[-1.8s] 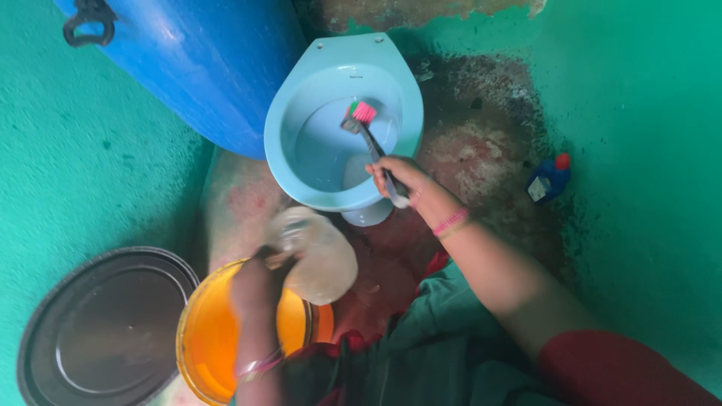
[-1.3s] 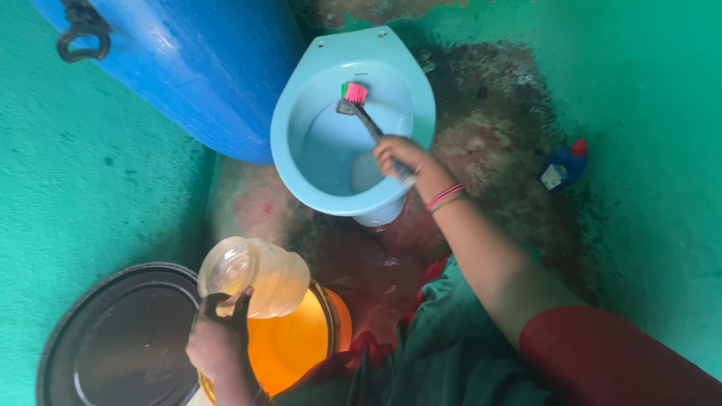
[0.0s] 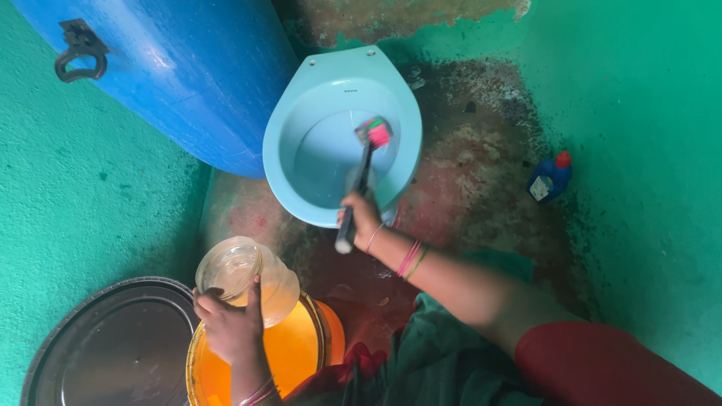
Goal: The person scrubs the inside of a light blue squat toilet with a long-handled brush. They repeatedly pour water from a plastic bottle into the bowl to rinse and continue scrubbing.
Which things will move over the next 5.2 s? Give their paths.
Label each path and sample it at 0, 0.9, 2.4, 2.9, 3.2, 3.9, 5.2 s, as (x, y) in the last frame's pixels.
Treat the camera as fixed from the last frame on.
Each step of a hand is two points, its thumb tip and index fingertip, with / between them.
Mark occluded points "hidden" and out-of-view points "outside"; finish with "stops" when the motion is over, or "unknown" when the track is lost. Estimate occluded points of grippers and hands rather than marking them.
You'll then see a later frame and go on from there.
long-handled toilet brush with pink bristles: (362, 180) (328, 197) (324, 200) (326, 190) (341, 174) (419, 127) (451, 123)
clear plastic bottle: (248, 280) (270, 339) (277, 321) (271, 327) (265, 323) (312, 278) (387, 195)
left hand: (256, 278)/(216, 290) (265, 307)/(234, 330) (302, 338)/(281, 321) (296, 336)/(285, 335) (279, 316)/(263, 326) (330, 236)/(299, 237) (349, 155)/(337, 175)
right hand: (345, 198)/(349, 198) (324, 223)/(328, 204) (320, 218)/(323, 208) (321, 221)/(333, 188) (340, 208)/(349, 170) (407, 158)/(426, 126) (439, 153)/(455, 124)

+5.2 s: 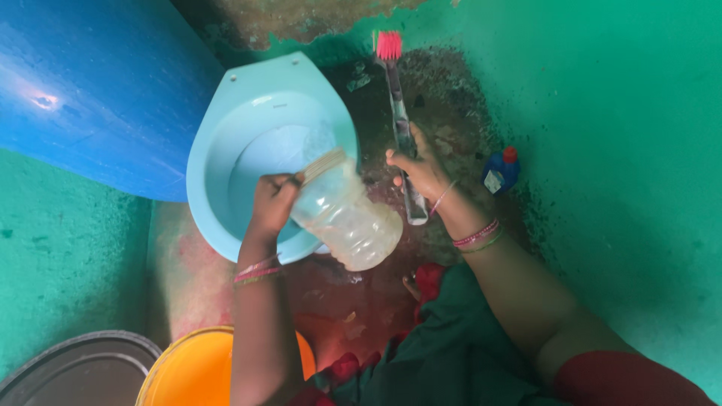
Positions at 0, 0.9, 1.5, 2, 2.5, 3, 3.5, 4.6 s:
long-handled toilet brush with pink bristles: (400, 126) (335, 209) (336, 170) (267, 192) (307, 211) (279, 214) (292, 179) (290, 191)
clear plastic bottle: (345, 212) (263, 217) (174, 121) (224, 390) (240, 376) (248, 372) (251, 369) (240, 398)
left hand: (298, 177)/(289, 199) (174, 180)/(215, 161) (127, 175)/(161, 143) (215, 383)/(205, 387) (242, 390)/(233, 379) (241, 384)/(237, 376) (241, 383)/(235, 371) (222, 310)/(222, 304)
right hand: (392, 160)/(406, 125) (332, 220)/(316, 194) (345, 196)/(338, 162) (330, 212)/(288, 197) (324, 239)/(321, 208) (284, 223)/(284, 212) (292, 199)/(296, 204) (293, 205)/(292, 198)

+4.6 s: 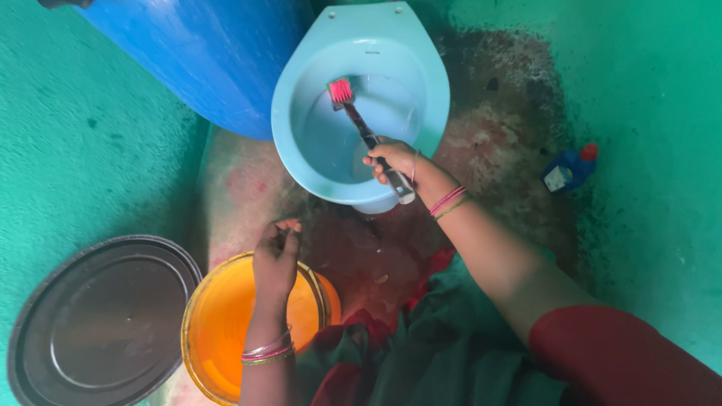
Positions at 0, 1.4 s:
right hand: (371, 154)/(368, 149) (370, 153)/(364, 135)

